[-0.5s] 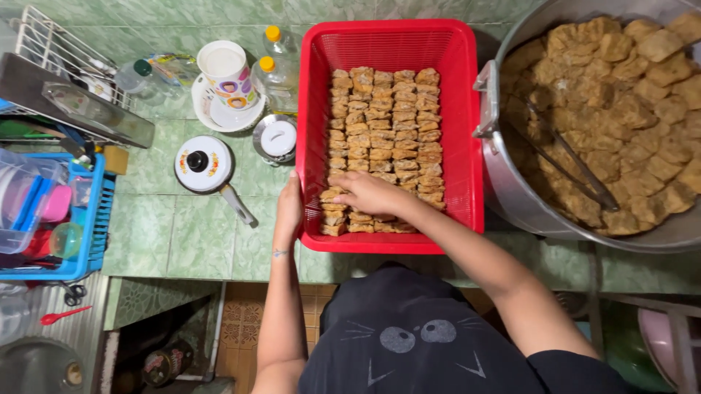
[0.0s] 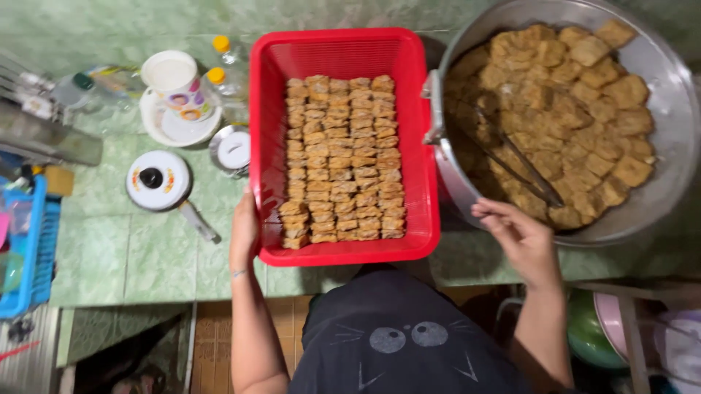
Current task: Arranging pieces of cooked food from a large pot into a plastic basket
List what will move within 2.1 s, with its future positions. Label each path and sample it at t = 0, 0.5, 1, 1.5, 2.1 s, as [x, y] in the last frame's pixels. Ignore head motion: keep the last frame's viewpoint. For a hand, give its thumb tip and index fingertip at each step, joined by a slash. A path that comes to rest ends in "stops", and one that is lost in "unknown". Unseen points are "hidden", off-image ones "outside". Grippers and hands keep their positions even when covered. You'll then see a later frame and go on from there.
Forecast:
golden-brown fried tofu piece: [627, 91] [627, 91] [626, 87] [595, 107] [422, 160]
left hand: [251, 186]/[267, 192] [249, 188]/[271, 194] [251, 189]/[266, 209] [252, 185]/[274, 196] [255, 185]/[272, 193]
right hand: [486, 218]/[480, 200] [646, 126]/[654, 115] [608, 95]/[639, 78] [599, 105]/[605, 105] [427, 171]/[428, 140]

